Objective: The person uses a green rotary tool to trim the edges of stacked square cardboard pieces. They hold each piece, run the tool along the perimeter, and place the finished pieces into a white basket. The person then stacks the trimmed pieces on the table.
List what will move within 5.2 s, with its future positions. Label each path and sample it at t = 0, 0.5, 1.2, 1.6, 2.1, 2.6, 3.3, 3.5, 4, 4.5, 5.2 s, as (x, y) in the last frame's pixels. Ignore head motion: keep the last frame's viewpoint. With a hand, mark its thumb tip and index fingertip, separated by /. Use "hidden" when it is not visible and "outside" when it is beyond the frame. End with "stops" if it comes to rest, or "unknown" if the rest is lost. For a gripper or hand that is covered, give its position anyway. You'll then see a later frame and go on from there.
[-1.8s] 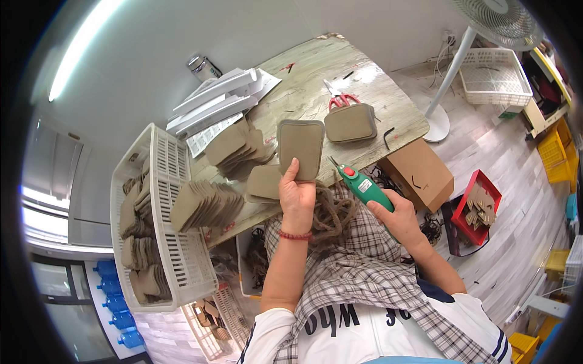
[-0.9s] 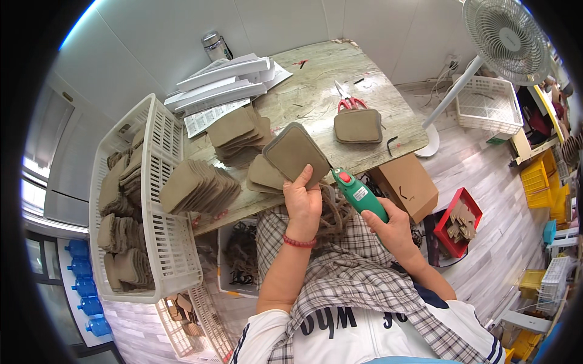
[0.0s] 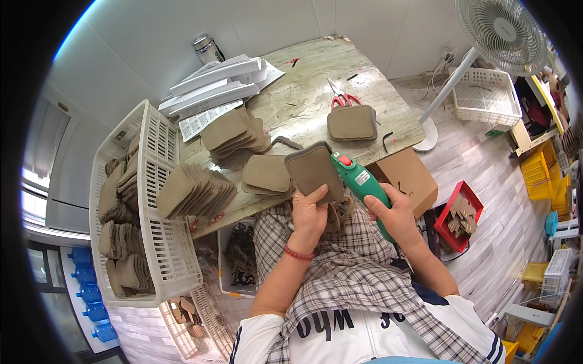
green electric cutter: (363, 184) (369, 201) (357, 201) (363, 207) (355, 216) (347, 212) (377, 197) (381, 195) (388, 197) (390, 200) (385, 203)
brown rounded rectangular piece: (314, 173) (304, 190) (314, 205) (297, 210) (293, 211) (306, 223) (267, 177) stops
bundle of brown scrap strips: (337, 216) (337, 216) (337, 216) (337, 216) (337, 216) (337, 216) (337, 216) (337, 216) (337, 216) (333, 224) (246, 248)
left hand: (325, 186)/(316, 169) (299, 205)/(300, 184) (308, 220)/(314, 197) (290, 209)/(290, 194) (288, 198)/(287, 191) (304, 210)/(306, 203) (263, 163)/(259, 141) (315, 133)/(319, 114) (292, 151)/(307, 148) (315, 228)/(333, 201) (244, 246)/(244, 234)
right hand: (366, 200)/(366, 191) (377, 219)/(378, 204) (366, 218)/(367, 203) (372, 221)/(370, 214) (365, 230)/(364, 219) (358, 226)/(357, 216) (382, 210)/(380, 205) (386, 210)/(384, 204) (392, 213)/(392, 205) (395, 215)/(394, 210) (388, 217)/(390, 210)

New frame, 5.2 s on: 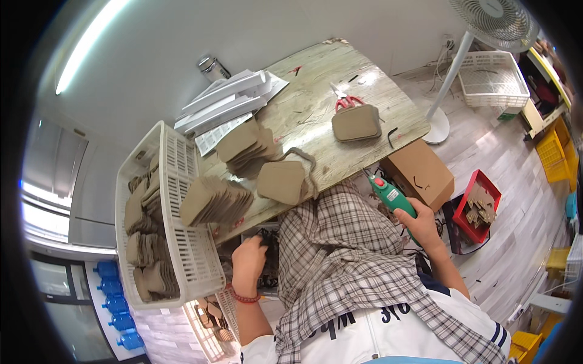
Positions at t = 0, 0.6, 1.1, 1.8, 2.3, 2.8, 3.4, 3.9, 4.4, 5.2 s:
green electric cutter: (394, 198) (403, 201) (392, 201) (368, 183) (367, 182) (371, 174) (380, 178) (380, 192) (372, 189) (376, 200)
brown rounded rectangular piece: (355, 122) (353, 139) (339, 141) (291, 144) (306, 149) (323, 158) (321, 172) (321, 184) (330, 193) (310, 196)
stack of brown rectangular pieces: (357, 126) (357, 142) (348, 147) (341, 141) stops
left hand: (262, 248)/(262, 237) (343, 156)/(341, 128) (331, 163)/(321, 153) (304, 155)/(292, 148) (319, 162)/(307, 153) (334, 172)/(325, 160) (321, 186)/(314, 165) (314, 199)/(314, 175) (322, 208)/(324, 183) (303, 187)/(304, 180)
right hand: (397, 212)/(400, 205) (405, 215)/(409, 209) (394, 215)/(399, 206) (373, 199)/(374, 192) (370, 197)/(373, 190) (373, 189)/(375, 182) (388, 195)/(388, 184) (387, 209)/(390, 191) (380, 203)/(380, 195) (387, 213)/(385, 204)

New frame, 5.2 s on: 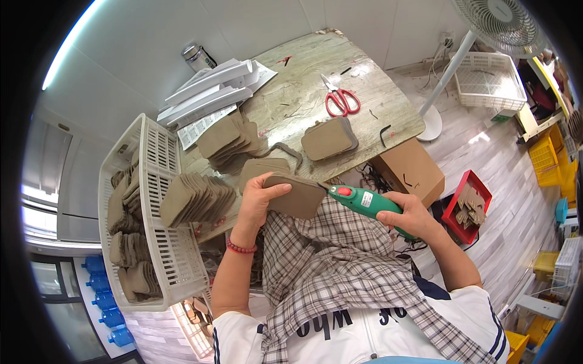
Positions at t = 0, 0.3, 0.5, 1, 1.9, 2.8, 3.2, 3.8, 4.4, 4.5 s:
green electric cutter: (366, 202) (362, 204) (357, 203) (348, 194) (353, 199) (359, 180) (386, 186) (385, 182) (363, 182) (364, 179)
brown rounded rectangular piece: (296, 196) (302, 201) (310, 207) (297, 204) (287, 198) (258, 175) stops
brown rounded rectangular piece: (329, 137) (329, 137) (329, 137) (329, 137) (329, 137) (329, 137) (337, 135) (323, 136) (295, 136) (298, 137)
left hand: (289, 186)/(290, 178) (299, 191)/(300, 184) (308, 200)/(310, 191) (293, 194)/(295, 186) (283, 186)/(284, 180) (246, 166)/(238, 155) (318, 147)/(313, 124) (321, 149)/(310, 145) (306, 147)/(294, 138) (309, 148)/(297, 139)
right hand: (378, 217)/(376, 207) (374, 220)/(373, 204) (369, 220)/(367, 207) (357, 211)/(356, 198) (363, 215)/(365, 194) (364, 194)/(364, 191) (390, 200)/(390, 196) (388, 196)/(388, 192) (365, 198)/(367, 190) (365, 196)/(368, 189)

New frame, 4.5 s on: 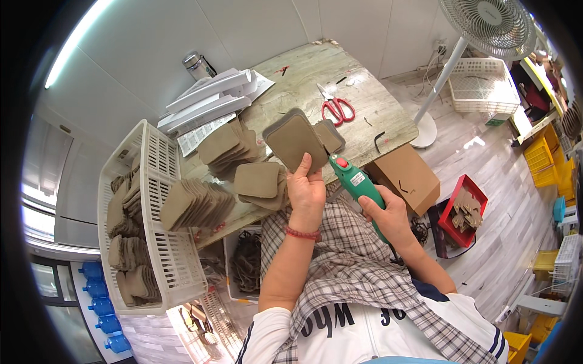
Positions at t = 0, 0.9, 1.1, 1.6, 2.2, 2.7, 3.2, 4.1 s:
green electric cutter: (359, 184) (370, 173) (377, 181) (372, 191) (370, 191) (372, 205) (367, 206) (355, 202)
brown rounded rectangular piece: (295, 143) (317, 164) (315, 170) (315, 182) (319, 197) (301, 199) (309, 207) (319, 221)
left hand: (306, 154)/(294, 146) (322, 179)/(313, 166) (313, 184)/(305, 166) (311, 196)/(306, 173) (310, 206)/(312, 186) (295, 189)/(295, 185) (308, 197)/(309, 191) (321, 208)/(323, 201)
right hand: (361, 200)/(363, 193) (375, 187)/(374, 184) (383, 195)/(382, 187) (379, 208)/(381, 194) (380, 204)/(378, 200) (382, 216)/(381, 214) (379, 220)/(376, 210) (367, 214)/(364, 207)

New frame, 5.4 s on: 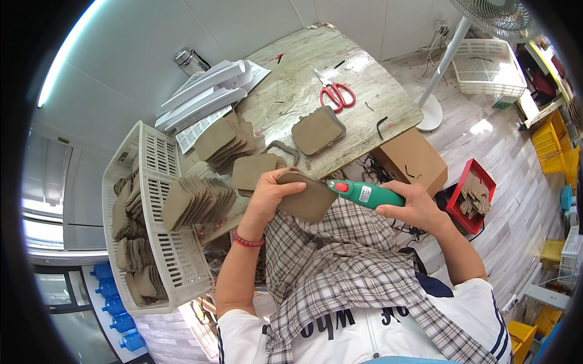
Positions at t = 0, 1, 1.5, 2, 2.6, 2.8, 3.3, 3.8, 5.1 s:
green electric cutter: (367, 195) (381, 176) (388, 178) (367, 179) (367, 175) (367, 171) (376, 164) (391, 179) (385, 189)
brown rounded rectangular piece: (305, 197) (256, 161) stops
brown rounded rectangular piece: (318, 130) (323, 127) (326, 133) (288, 131) (300, 138) (309, 142) (324, 154) (320, 163) (308, 185)
left hand: (303, 185)/(305, 177) (306, 143)/(300, 120) (322, 148)/(312, 143) (299, 140)/(289, 131) (314, 148)/(303, 138) (322, 152)/(313, 141) (333, 166)/(324, 153) (317, 176)/(311, 155) (305, 178)/(301, 169)
right hand: (378, 213)/(380, 193) (387, 191)/(388, 186) (391, 192)/(392, 187) (370, 197)/(373, 187) (369, 193)/(372, 183) (370, 189)/(373, 179) (380, 181)/(380, 173) (399, 197)/(398, 184) (395, 202)/(393, 196)

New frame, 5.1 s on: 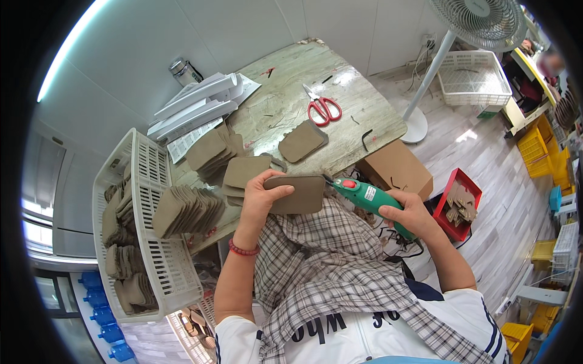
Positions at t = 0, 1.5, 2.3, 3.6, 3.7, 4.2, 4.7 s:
green electric cutter: (370, 197) (342, 188) (381, 192) (351, 181) (351, 179) (355, 173) (369, 189)
brown rounded rectangular piece: (296, 194) (287, 196) (244, 178) stops
brown rounded rectangular piece: (302, 141) (302, 141) (311, 139) (290, 148) (295, 151) (308, 165) (304, 179)
stack of brown rectangular pieces: (303, 143) (303, 143) (313, 141) (263, 157) stops
left hand: (292, 189)/(289, 179) (281, 186)/(280, 176) (293, 147)/(289, 136) (305, 159)/(292, 149) (308, 161)/(297, 151) (318, 176)/(309, 163) (301, 193)/(298, 173)
right hand: (379, 210)/(377, 204) (351, 203)/(350, 194) (385, 203)/(385, 201) (353, 197)/(357, 189) (353, 195)/(357, 187) (358, 189)/(361, 181) (376, 205)/(376, 191)

